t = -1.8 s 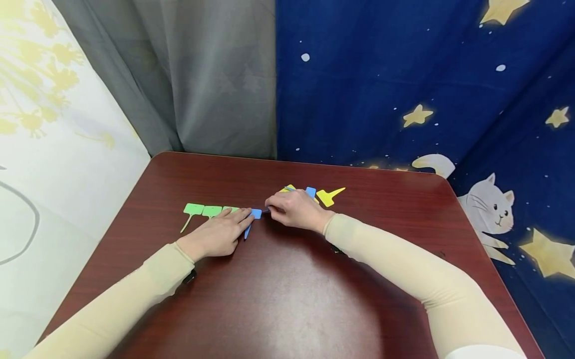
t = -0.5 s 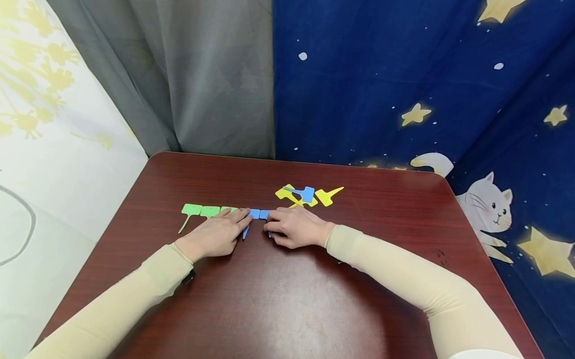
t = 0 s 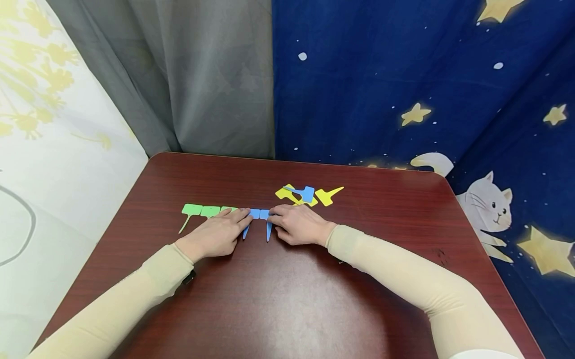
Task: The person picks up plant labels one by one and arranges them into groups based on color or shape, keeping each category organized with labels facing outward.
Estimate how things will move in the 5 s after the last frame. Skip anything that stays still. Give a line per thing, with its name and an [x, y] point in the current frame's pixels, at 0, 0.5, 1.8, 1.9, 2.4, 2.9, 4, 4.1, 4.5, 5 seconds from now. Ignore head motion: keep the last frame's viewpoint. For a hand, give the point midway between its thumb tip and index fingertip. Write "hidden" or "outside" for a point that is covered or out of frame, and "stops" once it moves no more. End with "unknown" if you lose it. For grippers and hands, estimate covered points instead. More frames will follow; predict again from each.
blue plant label: [305, 193] [305, 193] hidden hidden hidden hidden [290, 208] [289, 211] stops
left hand: [240, 226] [241, 224] [266, 226] stops
right hand: [266, 224] [271, 213] [279, 190] [279, 191] [282, 186] [291, 180] [287, 204] [287, 205] [285, 215] [284, 225]

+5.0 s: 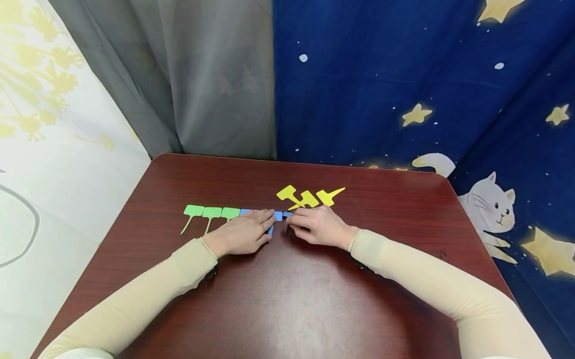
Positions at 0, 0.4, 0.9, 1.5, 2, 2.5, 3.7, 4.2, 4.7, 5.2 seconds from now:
yellow plant label: [288, 193] [288, 193] [288, 193] [288, 193] [288, 193] [288, 193] [284, 197] [286, 190] [290, 187] [298, 188]
right hand: [285, 227] [286, 235] [288, 233] [288, 231] [288, 227] [294, 209] [296, 204] [293, 193] [296, 187] [304, 189]

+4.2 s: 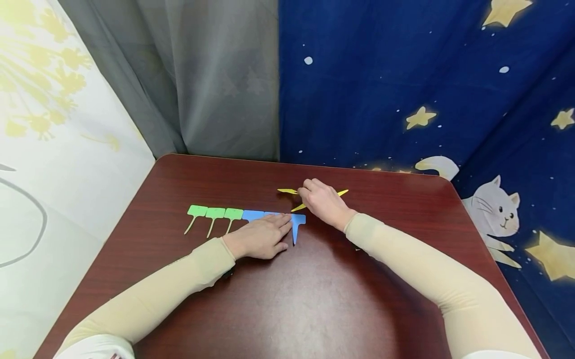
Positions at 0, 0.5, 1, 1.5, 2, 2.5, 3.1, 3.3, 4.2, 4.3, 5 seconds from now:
yellow plant label: [290, 191] [294, 188] [302, 188] [309, 197] [312, 206] [315, 216] [316, 219] [316, 220] [315, 222] stops
right hand: [296, 195] [299, 188] [307, 190] [315, 203] [318, 216] [318, 225] [315, 232] [314, 235] [306, 233] [306, 232] [301, 212]

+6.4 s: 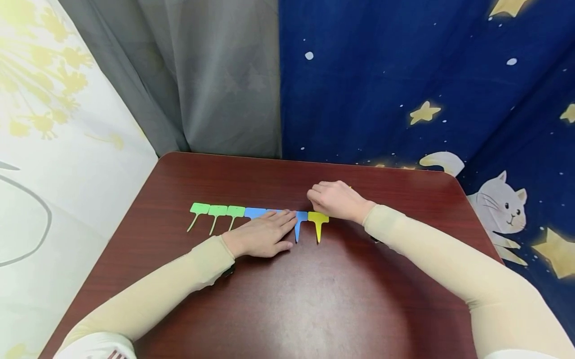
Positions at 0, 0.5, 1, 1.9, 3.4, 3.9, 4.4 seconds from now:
yellow plant label: hidden [323, 196] [333, 205] [338, 215] [338, 220] stops
right hand: [309, 201] [324, 204] [334, 211] [338, 229] [336, 231] [339, 200] [337, 195]

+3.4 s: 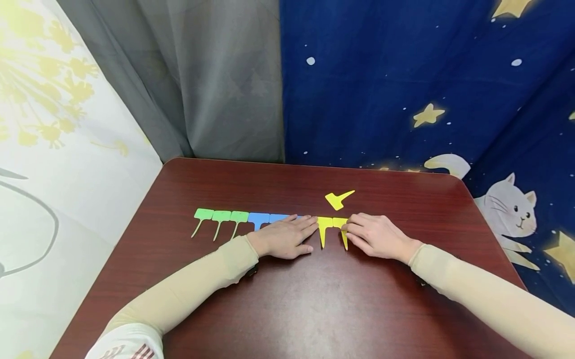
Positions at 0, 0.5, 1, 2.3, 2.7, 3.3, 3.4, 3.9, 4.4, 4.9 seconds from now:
yellow plant label: [337, 200] [337, 200] [339, 203] [340, 202] [343, 204] [349, 206] [351, 211] [368, 212] [369, 217] [368, 225]
right hand: [340, 235] [343, 204] [341, 199] [342, 201] [344, 202] [349, 203] [351, 206] [359, 205] [362, 212] [361, 223]

